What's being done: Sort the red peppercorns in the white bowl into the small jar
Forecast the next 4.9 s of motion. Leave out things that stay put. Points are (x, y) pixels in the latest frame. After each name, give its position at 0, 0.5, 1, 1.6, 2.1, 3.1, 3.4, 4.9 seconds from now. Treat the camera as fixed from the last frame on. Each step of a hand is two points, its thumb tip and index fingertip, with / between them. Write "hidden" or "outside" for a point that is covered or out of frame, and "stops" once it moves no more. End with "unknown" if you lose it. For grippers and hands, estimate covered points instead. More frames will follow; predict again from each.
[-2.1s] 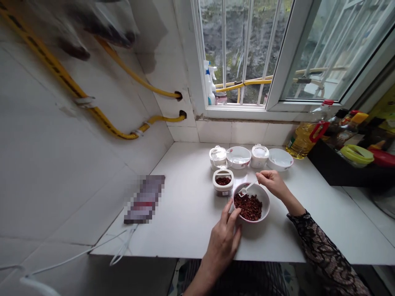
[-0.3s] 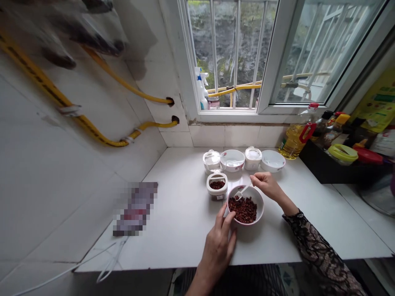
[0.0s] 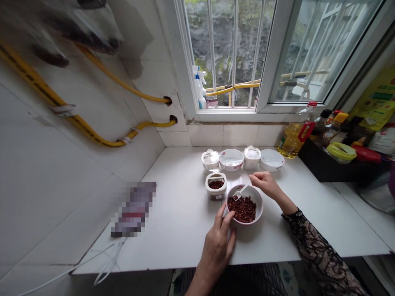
small white plastic spoon: (243, 190) (242, 186) (223, 179) (241, 194) (243, 192) (232, 172) (226, 180) (241, 186)
right hand: (248, 176)/(255, 187) (246, 174)/(254, 185) (230, 173)/(235, 183) (244, 182)/(256, 191) (249, 178)/(256, 189) (243, 166)/(244, 176) (236, 178)/(235, 182) (245, 173)/(251, 183)

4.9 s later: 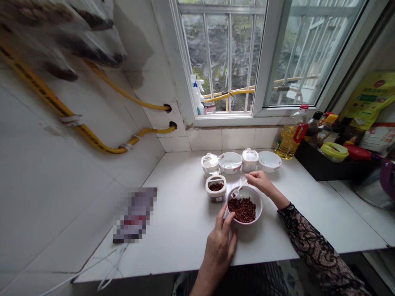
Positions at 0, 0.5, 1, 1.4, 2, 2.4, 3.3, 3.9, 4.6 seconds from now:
small white plastic spoon: (240, 187) (226, 181) (242, 192) (241, 191) (240, 190) (238, 183) (242, 186) (241, 195) (242, 192)
left hand: (230, 229)/(235, 212) (230, 229)/(235, 212) (230, 228)/(235, 212) (230, 228)/(235, 212) (231, 228)/(235, 213) (231, 222)/(234, 213) stops
right hand: (244, 174)/(250, 184) (235, 176)/(236, 182) (244, 179)/(255, 188) (244, 178)/(250, 187) (242, 177)/(250, 186) (243, 170)/(248, 183) (248, 175)/(254, 185) (244, 183)/(254, 194) (246, 177)/(255, 190)

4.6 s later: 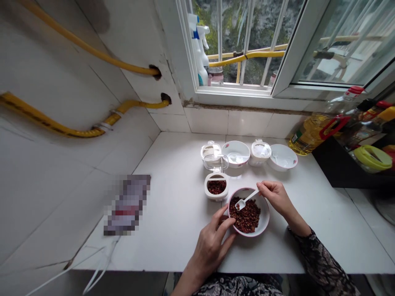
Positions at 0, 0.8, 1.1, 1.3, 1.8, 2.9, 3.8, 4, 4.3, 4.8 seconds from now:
small white plastic spoon: (248, 199) (231, 186) (251, 191) (246, 197) (248, 197) (246, 193) (251, 193) (245, 197) stops
right hand: (255, 183)/(263, 197) (246, 186)/(243, 191) (259, 181)/(265, 194) (253, 187)/(259, 199) (257, 183)/(266, 198) (256, 178)/(259, 192) (260, 184)/(266, 198) (253, 187)/(260, 201) (258, 183)/(265, 198) (258, 183)/(267, 196)

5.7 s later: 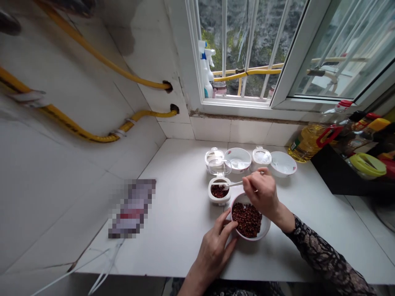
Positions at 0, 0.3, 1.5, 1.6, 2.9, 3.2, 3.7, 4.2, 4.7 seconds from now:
small white plastic spoon: (234, 184) (245, 187) (250, 202) (250, 202) (252, 205) (253, 203) (252, 204) (237, 182) (223, 193)
right hand: (244, 179)/(247, 192) (258, 181)/(261, 194) (259, 187)/(267, 202) (259, 187)/(267, 202) (259, 193)/(268, 207) (262, 189)/(270, 204) (261, 189)/(269, 203) (249, 174)/(252, 188) (228, 185)/(233, 192)

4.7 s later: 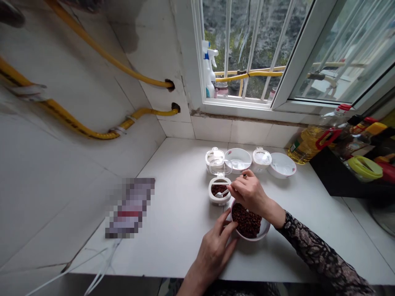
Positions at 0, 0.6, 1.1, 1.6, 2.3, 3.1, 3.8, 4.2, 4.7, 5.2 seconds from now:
small white plastic spoon: (225, 192) (239, 189) (256, 206) (254, 203) (254, 205) (252, 199) (249, 190) (252, 204) (253, 201) (254, 207)
right hand: (230, 185)/(235, 192) (251, 182)/(254, 193) (260, 195)/(268, 207) (263, 188)/(271, 202) (263, 191)/(269, 205) (262, 186)/(267, 201) (261, 183)/(264, 195) (257, 192)/(266, 206) (263, 187)/(271, 202) (259, 195)/(268, 208)

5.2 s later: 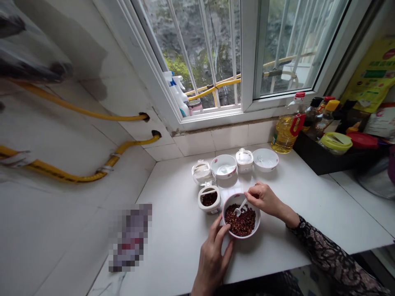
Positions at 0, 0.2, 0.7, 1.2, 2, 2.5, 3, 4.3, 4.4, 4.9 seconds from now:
small white plastic spoon: (242, 206) (243, 208) (241, 205) (219, 190) (242, 203) (240, 203) (229, 191) (239, 200) stops
right hand: (244, 193)/(256, 202) (245, 193)/(259, 201) (245, 189)/(256, 199) (227, 181)/(234, 193) (241, 192)/(252, 200) (244, 186)/(257, 192) (235, 176)/(245, 188) (244, 184)/(257, 194) (244, 184)/(257, 193) (241, 183)/(252, 193)

